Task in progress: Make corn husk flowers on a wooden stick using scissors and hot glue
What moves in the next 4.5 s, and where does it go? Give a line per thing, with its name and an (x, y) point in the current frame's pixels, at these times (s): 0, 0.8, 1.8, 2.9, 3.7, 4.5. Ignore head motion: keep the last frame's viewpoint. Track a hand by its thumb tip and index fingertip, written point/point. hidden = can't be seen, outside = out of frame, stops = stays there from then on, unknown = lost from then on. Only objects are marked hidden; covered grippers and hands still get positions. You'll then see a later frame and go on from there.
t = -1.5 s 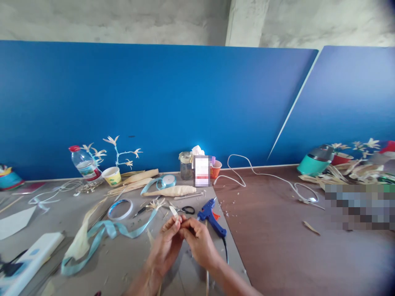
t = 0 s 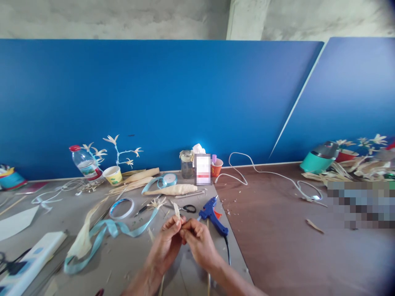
small corn husk flower on a thin stem: (177, 210) (177, 207) (192, 200) (182, 208) (171, 206) (173, 206)
left hand: (181, 221)/(181, 222) (180, 221)/(182, 215) (175, 215)/(173, 216) (185, 223)/(189, 217) (176, 217)/(179, 217) (176, 216)/(179, 217)
right hand: (181, 230)/(184, 238) (183, 223)/(184, 231) (195, 214)/(194, 218) (188, 223)/(185, 227) (218, 201)/(214, 206) (211, 213)/(214, 213)

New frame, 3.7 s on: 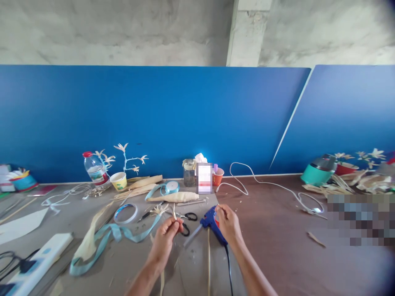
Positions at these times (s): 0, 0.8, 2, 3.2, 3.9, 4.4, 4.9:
blue hot glue gun: (211, 219) (211, 218) (227, 201) (205, 220) (205, 223) (207, 219) (215, 208)
left hand: (179, 222)/(182, 222) (179, 221)/(181, 222) (179, 220)/(181, 223) (180, 223)/(182, 225) (180, 222)/(182, 224) (179, 221)/(180, 223) (176, 219)/(178, 214)
right hand: (219, 208)/(216, 213) (213, 221)/(216, 221) (225, 209)/(217, 204) (202, 230)/(202, 232) (201, 233)/(201, 232) (203, 229)/(202, 232) (208, 213)/(208, 213)

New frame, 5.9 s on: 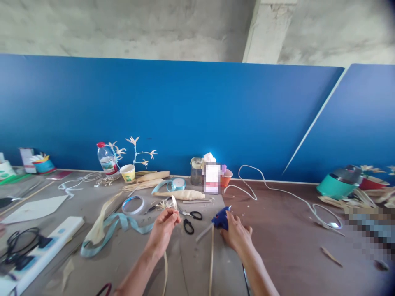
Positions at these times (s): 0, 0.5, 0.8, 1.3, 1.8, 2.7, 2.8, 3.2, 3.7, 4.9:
small corn husk flower on a thin stem: (174, 203) (161, 197) (156, 195) (148, 194) (149, 193) (174, 203) (174, 204) (175, 203) (176, 211) (178, 208)
long corn husk strip: (166, 270) (166, 270) (166, 270) (166, 270) (173, 286) (179, 257) (179, 260) (192, 257) (192, 260) (181, 263)
left hand: (177, 214)/(177, 214) (164, 206)/(165, 205) (159, 204)/(160, 203) (151, 202)/(151, 200) (152, 202)/(153, 200) (173, 214)/(175, 211) (173, 214)/(175, 211) (171, 214)/(173, 210) (171, 219)/(176, 216) (169, 211)/(174, 208)
right hand: (226, 231)/(227, 212) (225, 215)/(220, 214) (216, 215)/(213, 221) (189, 216)/(186, 223) (166, 244)/(165, 244) (191, 223)/(189, 223) (192, 227)/(189, 226) (198, 222)/(197, 224) (198, 224)/(198, 225) (183, 232)/(182, 233)

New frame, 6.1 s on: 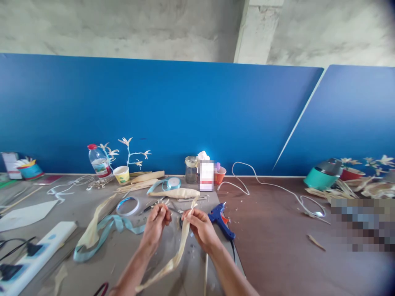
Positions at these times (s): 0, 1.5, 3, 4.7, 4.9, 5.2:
long corn husk strip: (179, 253) (169, 240) (146, 235) (152, 234) stops
left hand: (166, 208)/(168, 211) (178, 218)/(176, 220) (157, 205)/(155, 207) (160, 207)/(159, 206) unknown
right hand: (187, 216)/(186, 219) (187, 212)/(185, 214) (173, 231)/(167, 231) (198, 207)/(196, 214) (200, 205)/(200, 217) (199, 204)/(195, 210)

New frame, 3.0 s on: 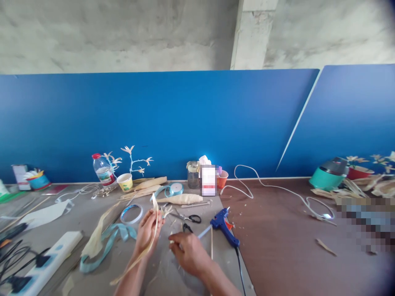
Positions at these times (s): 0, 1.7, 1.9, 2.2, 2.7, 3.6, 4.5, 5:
long corn husk strip: (150, 243) (156, 242) (156, 242) (155, 241) (159, 245) (166, 254) (145, 238) (151, 242)
right hand: (177, 238)/(170, 239) (201, 213)/(199, 220) (203, 211)/(203, 223) (201, 210)/(198, 216) (191, 228)/(190, 231) (192, 227)/(189, 231) unknown

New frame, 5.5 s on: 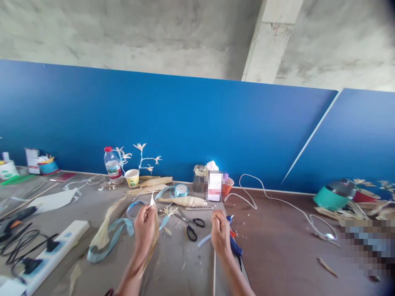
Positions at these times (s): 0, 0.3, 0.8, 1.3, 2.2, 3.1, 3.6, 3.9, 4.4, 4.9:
long corn husk strip: (155, 238) (154, 239) (151, 240) (146, 241) hidden (145, 240) (154, 242) (157, 247) (174, 255) (167, 257)
right hand: (216, 216)/(212, 222) (200, 215)/(199, 224) (166, 218)/(164, 217) (178, 207)/(175, 212) (165, 213)/(160, 212) (169, 198)/(168, 198) (185, 197)/(182, 198) (197, 215)/(197, 222) (188, 224)/(190, 236) (189, 225)/(192, 235)

